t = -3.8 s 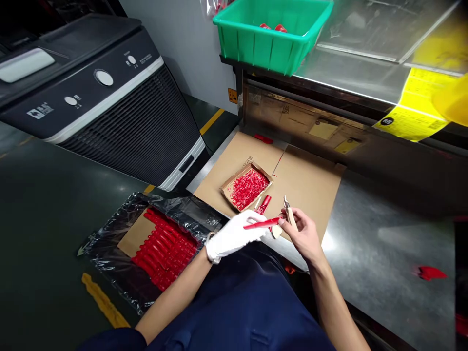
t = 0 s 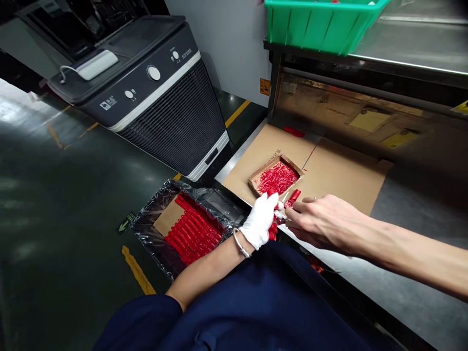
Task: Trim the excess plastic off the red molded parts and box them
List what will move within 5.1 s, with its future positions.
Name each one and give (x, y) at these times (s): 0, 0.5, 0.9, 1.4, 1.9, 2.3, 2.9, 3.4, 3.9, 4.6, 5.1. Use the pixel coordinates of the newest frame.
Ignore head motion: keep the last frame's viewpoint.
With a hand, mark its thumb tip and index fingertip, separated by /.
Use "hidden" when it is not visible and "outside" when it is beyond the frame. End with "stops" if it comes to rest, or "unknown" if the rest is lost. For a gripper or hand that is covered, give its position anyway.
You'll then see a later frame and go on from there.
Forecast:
red molded plastic part: (273, 219) (279, 216) (276, 203) (274, 191) (263, 160) (297, 174) (292, 184) (288, 198) (278, 201) (274, 202) (271, 201)
cream-handled cutting pliers: (285, 219) (318, 209) (340, 195) (374, 138) (344, 181) (364, 208) (358, 210) stops
cream-handled trimming knife: (322, 200) (322, 200) (322, 200) (322, 200) (322, 200) (322, 200) (345, 190) (404, 148) (366, 163) (353, 174) (350, 169)
right hand: (294, 221)/(295, 218) (298, 223)/(304, 217) (305, 218)/(309, 218) (295, 194)/(302, 192) (322, 196)/(326, 198) (337, 216)/(352, 217) (319, 201)/(320, 205) (324, 203)/(317, 194) (312, 210)/(308, 202) (306, 213)/(302, 205) (304, 210)/(300, 202)

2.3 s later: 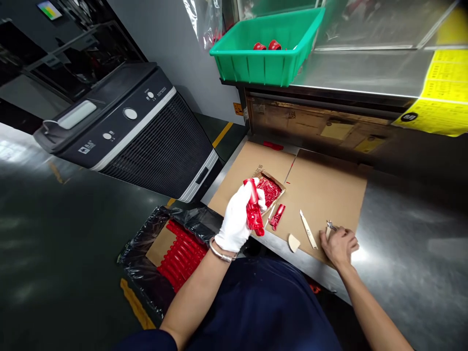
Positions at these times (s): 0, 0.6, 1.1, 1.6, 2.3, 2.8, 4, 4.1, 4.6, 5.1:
red molded plastic part: (254, 207) (245, 220) (245, 235) (236, 238) (236, 238) (233, 237) (239, 233) (242, 235) (241, 240) (240, 241)
cream-handled trimming knife: (308, 229) (299, 222) hidden hidden hidden hidden hidden hidden hidden hidden
left hand: (252, 184)/(259, 182) (249, 210)/(254, 199) (249, 239)/(255, 229) (245, 243)/(243, 228) (247, 242)/(241, 228) (248, 242)/(237, 227) (248, 240)/(246, 221) (248, 244)/(246, 219) (238, 246)/(248, 236) (236, 246)/(247, 240)
right hand: (323, 231)/(339, 229) (301, 218)/(303, 221) (279, 237)/(274, 227) (269, 245)/(267, 236) (265, 248)/(263, 238) (263, 246)/(261, 235) (247, 239)/(255, 247) (257, 240)/(260, 242) (268, 245)/(265, 235) (263, 243)/(262, 235)

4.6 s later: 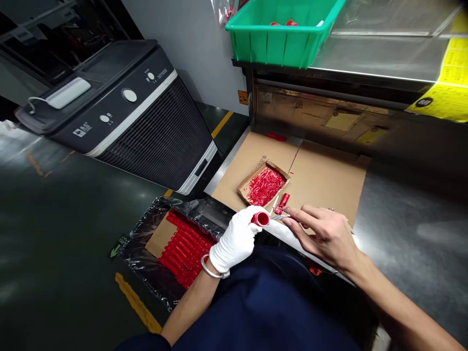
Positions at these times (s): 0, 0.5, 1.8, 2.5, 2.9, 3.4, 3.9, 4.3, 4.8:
red molded plastic part: (260, 219) (260, 220) (256, 215) (262, 218) (295, 223) (302, 208) stops
red molded plastic part: (282, 203) (282, 203) (282, 203) (282, 203) (282, 203) (289, 196) (302, 211) (287, 220) (278, 222)
cream-handled trimming knife: (284, 218) (282, 217) (280, 219) (282, 218) (309, 221) (322, 210) (327, 205) (312, 218) (303, 221)
left hand: (257, 225)/(267, 216) (256, 225)/(267, 219) (260, 219)/(262, 211) (264, 220)/(264, 211) (290, 214)/(290, 217) (296, 199)/(291, 197) (313, 215)/(310, 205) (295, 223)/(296, 214) (285, 226)/(287, 216)
right hand: (289, 223)/(285, 214) (284, 221)/(282, 214) (282, 222)/(281, 217) (270, 217)/(279, 229) (298, 221)/(301, 234) (310, 201)/(307, 203) (327, 209)/(316, 209) (317, 223)/(310, 216) (306, 223)/(301, 215)

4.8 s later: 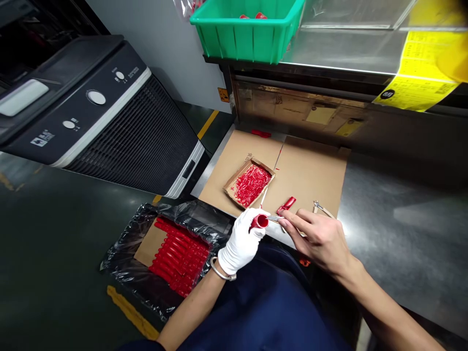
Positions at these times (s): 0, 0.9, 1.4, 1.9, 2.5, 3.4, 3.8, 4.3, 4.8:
cream-handled trimming knife: (282, 220) (277, 225) (281, 227) (283, 214) (291, 220) (276, 222) (273, 225) stops
left hand: (264, 227)/(267, 216) (260, 225)/(259, 214) (263, 225)/(256, 211) (257, 224)/(258, 203) (258, 223)/(256, 202) (250, 229)/(256, 220) (250, 230)/(258, 222) (247, 227)/(255, 220) (246, 227)/(253, 216)
right hand: (285, 222)/(280, 214) (280, 228)/(276, 221) (273, 225)/(281, 236) (267, 217)/(268, 228) (273, 220)/(273, 225) (281, 227)/(273, 217) (279, 229)/(273, 218) (276, 230)/(272, 221) (274, 231)/(271, 222)

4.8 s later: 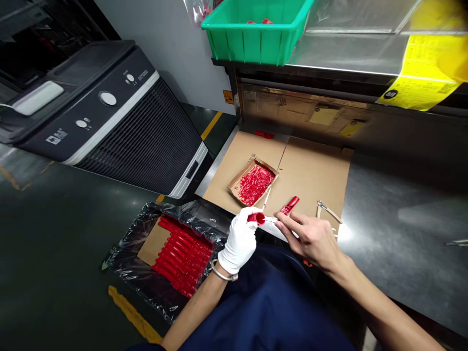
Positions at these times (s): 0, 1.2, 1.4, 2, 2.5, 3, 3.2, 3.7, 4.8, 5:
red molded plastic part: (256, 218) (261, 239) (251, 230) (250, 222) (236, 230) (232, 246) (230, 249) (228, 256) (227, 260) (225, 259)
cream-handled trimming knife: (278, 220) (295, 216) (309, 207) (306, 210) stops
beige wedge-shaped pad: hidden (290, 223) (290, 223) (290, 223) (280, 225) (237, 245) (231, 247) (222, 265) (216, 277) (214, 276)
left hand: (253, 222)/(259, 211) (267, 228)/(273, 230) (258, 212)/(260, 213) (247, 206)/(248, 208) (233, 206)/(241, 205) (236, 214)/(240, 218) (236, 214)/(237, 223) (232, 215)/(236, 229) stops
right hand: (280, 226)/(277, 217) (285, 215)/(287, 223) (301, 207)/(304, 207) (305, 215)/(315, 210) (278, 229)/(281, 224) (249, 259)/(233, 246) (245, 263)/(228, 254) (239, 269)/(221, 262) (233, 276)/(217, 272) (233, 276)/(217, 273)

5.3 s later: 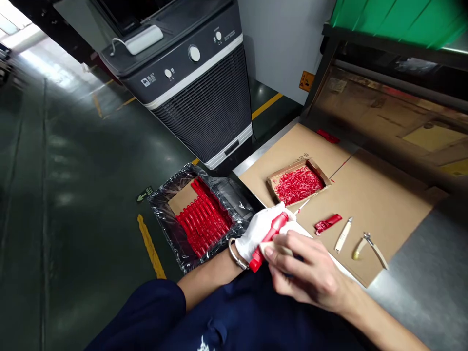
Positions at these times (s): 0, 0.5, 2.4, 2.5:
red molded plastic part: (328, 223) (328, 223) (320, 218) (315, 215)
red molded plastic part: (268, 241) (244, 230) hidden hidden
beige wedge-shaped pad: (267, 250) (239, 234) (320, 225) (316, 226)
left hand: (284, 200)/(287, 217) (257, 196)/(258, 208) (218, 197)/(220, 196) (234, 198)/(238, 198)
right hand: (276, 255)/(267, 244) (248, 241)/(236, 234) (312, 218)/(316, 221) (307, 218)/(308, 222)

